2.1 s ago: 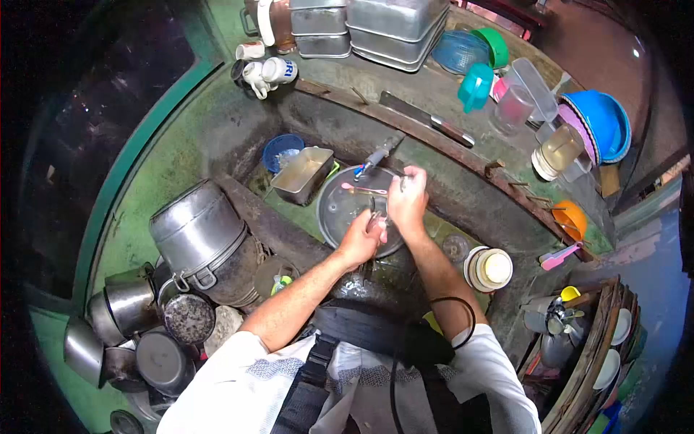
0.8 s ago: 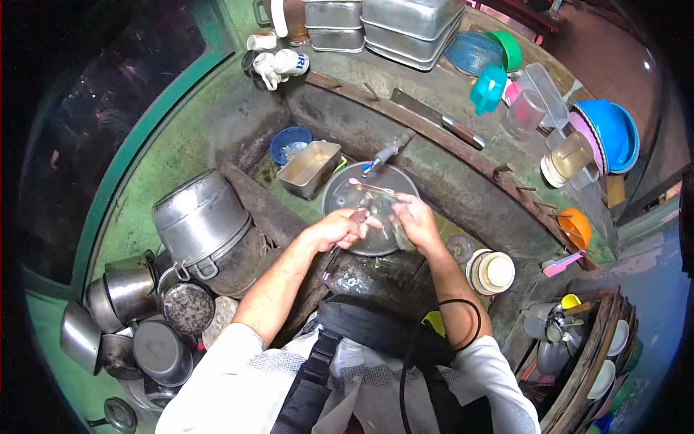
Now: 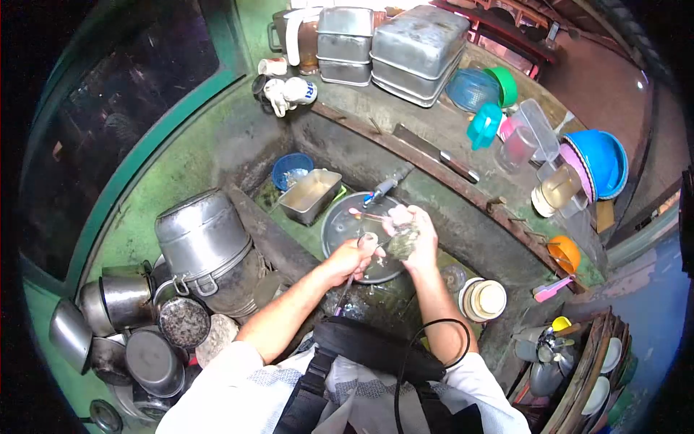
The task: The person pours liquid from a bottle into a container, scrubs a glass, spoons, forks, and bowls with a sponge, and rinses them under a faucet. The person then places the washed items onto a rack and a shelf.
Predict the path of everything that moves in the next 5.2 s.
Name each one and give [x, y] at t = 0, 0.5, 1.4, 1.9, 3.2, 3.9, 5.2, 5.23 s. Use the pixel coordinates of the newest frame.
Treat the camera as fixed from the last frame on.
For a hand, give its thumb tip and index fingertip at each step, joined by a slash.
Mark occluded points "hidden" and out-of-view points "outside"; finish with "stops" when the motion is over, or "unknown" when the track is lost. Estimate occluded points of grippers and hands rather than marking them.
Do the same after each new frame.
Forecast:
bunch of metal spoons and forks: [356, 271] [382, 238] [387, 236] [388, 234] [361, 271] [388, 237] [370, 228] [370, 228]
gray-green scrubbing sponge: [402, 243] [411, 228] [424, 219] [418, 235] [391, 232] [405, 224] [428, 216] [425, 219]
left hand: [374, 243]/[379, 251] [378, 243]/[388, 239] [381, 248]/[390, 237] [382, 244]/[392, 236] [377, 249]/[382, 249] [382, 249]/[381, 244] [373, 245]/[377, 242] [372, 244]/[376, 241]
right hand: [418, 208]/[412, 207] [434, 199]/[434, 202] [427, 195]/[432, 200] [428, 209]/[425, 209] [384, 228]/[389, 224] [413, 204]/[417, 204] [429, 195]/[437, 194] [425, 198]/[434, 196]

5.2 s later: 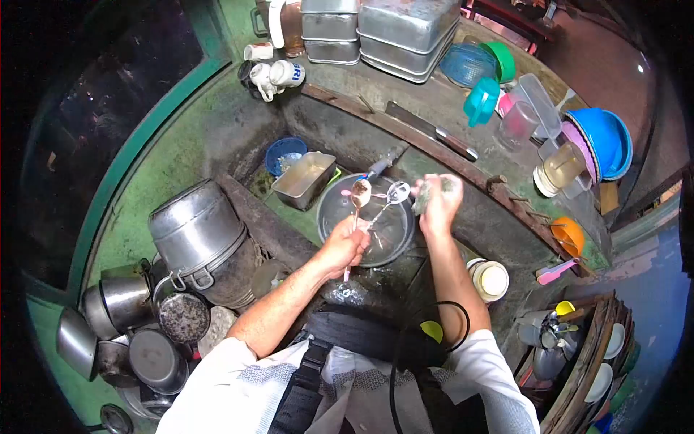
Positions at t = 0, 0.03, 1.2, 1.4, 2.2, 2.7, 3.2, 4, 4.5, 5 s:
bunch of metal spoons and forks: [362, 212] [362, 211] [361, 218] [356, 225] [351, 218] [353, 226] [389, 223] [389, 207] [364, 224] hidden
gray-green scrubbing sponge: [424, 196] [421, 200] [376, 263] [389, 281] [365, 207] [370, 206] [406, 205] [375, 233] [412, 286] [415, 282]
left hand: [367, 229]/[370, 227] [366, 228]/[369, 225] [360, 209]/[365, 209] [341, 210]/[345, 209] [348, 237]/[364, 211] [356, 238]/[358, 235] [387, 235]/[398, 215] [364, 220]/[369, 232] [342, 201]/[349, 204] [318, 241]/[318, 244]
right hand: [425, 175]/[433, 174] [420, 178]/[429, 176] [363, 237]/[360, 238] [373, 258]/[373, 261] [365, 190]/[372, 183] [372, 187]/[381, 190] [407, 182]/[416, 181] [379, 208]/[377, 209] [412, 281]/[416, 280] [480, 290]/[484, 291]

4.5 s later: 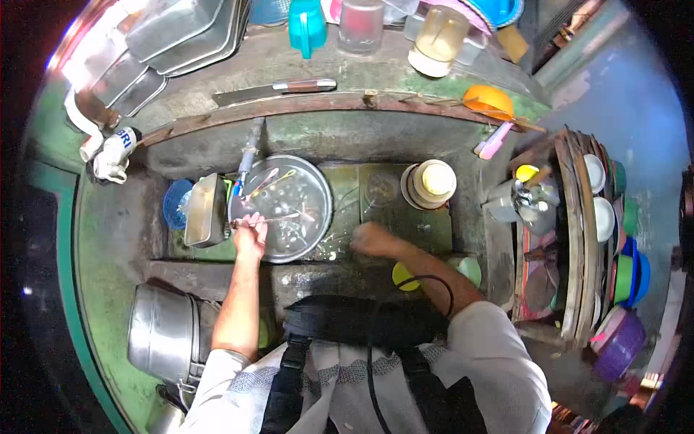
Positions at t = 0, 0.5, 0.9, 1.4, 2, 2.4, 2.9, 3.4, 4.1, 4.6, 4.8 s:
gray-green scrubbing sponge: [358, 245] [358, 240] [359, 236] [359, 230] [432, 282] [441, 269] [413, 223] [413, 204] [388, 224] [386, 218] [374, 229]
small white bowl: [438, 178] [437, 179] [438, 175] [330, 209] [307, 205] [360, 197] [427, 218] [431, 217] [407, 215] [400, 211] [397, 216]
left hand: [242, 214]/[251, 211] [252, 264]/[255, 264] [255, 257]/[260, 256] [325, 219]/[325, 210] [304, 213]/[296, 195] [343, 202]/[346, 175] [405, 200]/[404, 187] [408, 196]/[409, 181] [383, 195]/[386, 177] [377, 184]/[382, 172] [378, 183]/[386, 179]
right hand: [354, 241]/[358, 236] [430, 196]/[434, 193] [436, 183]/[442, 181] [353, 230]/[351, 219] [425, 270]/[431, 253] [448, 257]/[450, 246] [415, 219]/[420, 205] [415, 209]/[413, 198] [398, 228]/[392, 219] [387, 240]/[382, 221] [388, 242]/[380, 229]

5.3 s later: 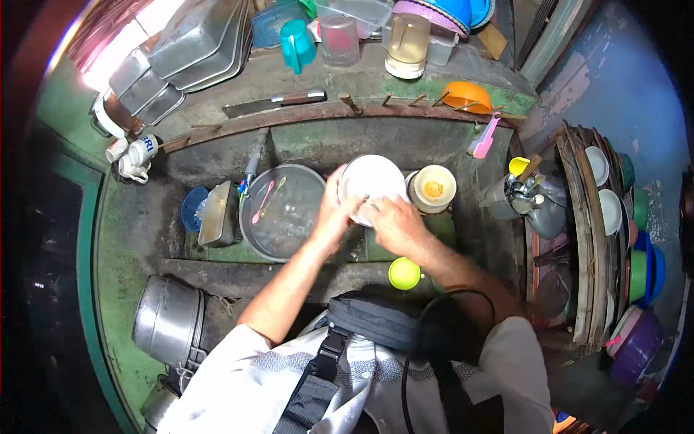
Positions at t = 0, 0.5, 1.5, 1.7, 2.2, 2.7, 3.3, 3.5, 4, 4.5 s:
gray-green scrubbing sponge: [370, 205] [362, 202] [371, 216] [370, 213] [361, 207] [364, 186] [361, 197] [353, 213] [362, 207] [363, 205]
small white bowl: [372, 188] [361, 196] [375, 200] [375, 203] [382, 202] [374, 199] [374, 206] [370, 206] [378, 213] [374, 211]
left hand: [361, 193]/[351, 169] [342, 187]/[344, 168] [349, 179]/[360, 169] [351, 182]/[362, 171] [348, 186]/[361, 175] [348, 183]/[358, 170] [343, 192]/[355, 174] [337, 190]/[352, 175] [353, 198]/[361, 178] [347, 198]/[357, 179]
right hand: [371, 220]/[366, 210] [368, 228]/[361, 204] [379, 205]/[372, 194] [385, 202]/[381, 188] [365, 198]/[366, 187] [371, 201]/[374, 183] [372, 203]/[372, 193] [365, 216]/[364, 198] [366, 204]/[364, 193] [376, 212]/[380, 205]

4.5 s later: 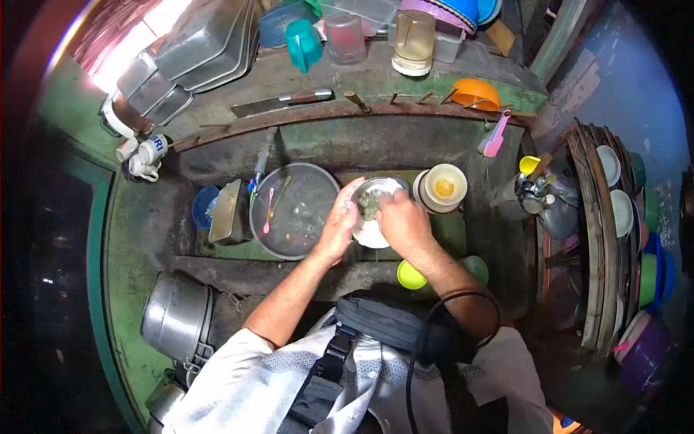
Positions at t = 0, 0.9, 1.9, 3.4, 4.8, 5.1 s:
gray-green scrubbing sponge: [370, 204] [365, 214] [377, 229] [370, 228] [444, 217] [454, 208]
small white bowl: [380, 210] [384, 198] [385, 201] [374, 195] [416, 236] [416, 236]
left hand: [352, 197]/[363, 178] [356, 177]/[367, 164] [351, 200]/[355, 189] [354, 214]/[363, 208] [316, 313]/[313, 308] [312, 300]/[309, 295]
right hand: [383, 211]/[387, 205] [378, 219]/[368, 191] [373, 234]/[371, 224] [378, 184]/[396, 187] [448, 197]/[450, 199] [454, 187]/[452, 189]

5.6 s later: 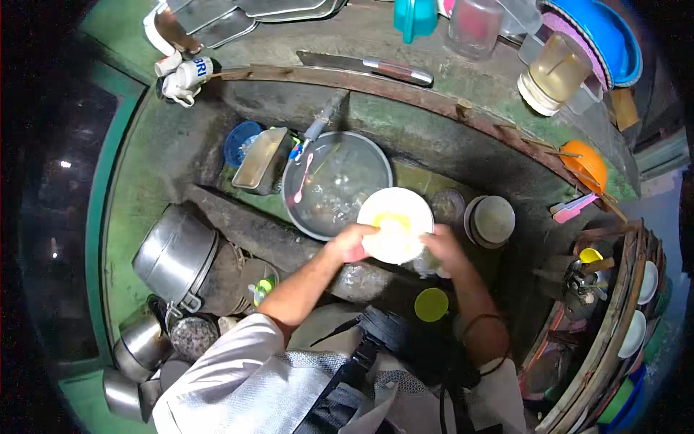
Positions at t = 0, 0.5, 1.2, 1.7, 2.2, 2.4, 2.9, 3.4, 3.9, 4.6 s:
gray-green scrubbing sponge: [427, 261] [452, 323] [461, 331] [474, 328] [459, 272] [463, 247] [437, 251] [435, 254] [417, 257] [394, 282]
wide cream bowl: [395, 225] [346, 190] [386, 193] [390, 213] [448, 256] [461, 268] [462, 258] [445, 241] [451, 225] [424, 241]
left hand: [378, 227]/[386, 226] [336, 200]/[336, 174] [372, 194]/[376, 169] [376, 212]/[378, 193] [417, 229]/[432, 232] [432, 241]/[445, 234] [425, 230]/[440, 219] [418, 209]/[433, 204] [424, 192]/[440, 196] [404, 241]/[405, 204]
right hand: [424, 234]/[419, 234] [463, 292]/[459, 297] [495, 311]/[480, 312] [477, 329]/[487, 323] [462, 286]/[473, 263] [461, 261]/[464, 248] [437, 253]/[444, 252] [435, 256]/[441, 240] [419, 269]/[421, 241] [399, 279]/[396, 263]

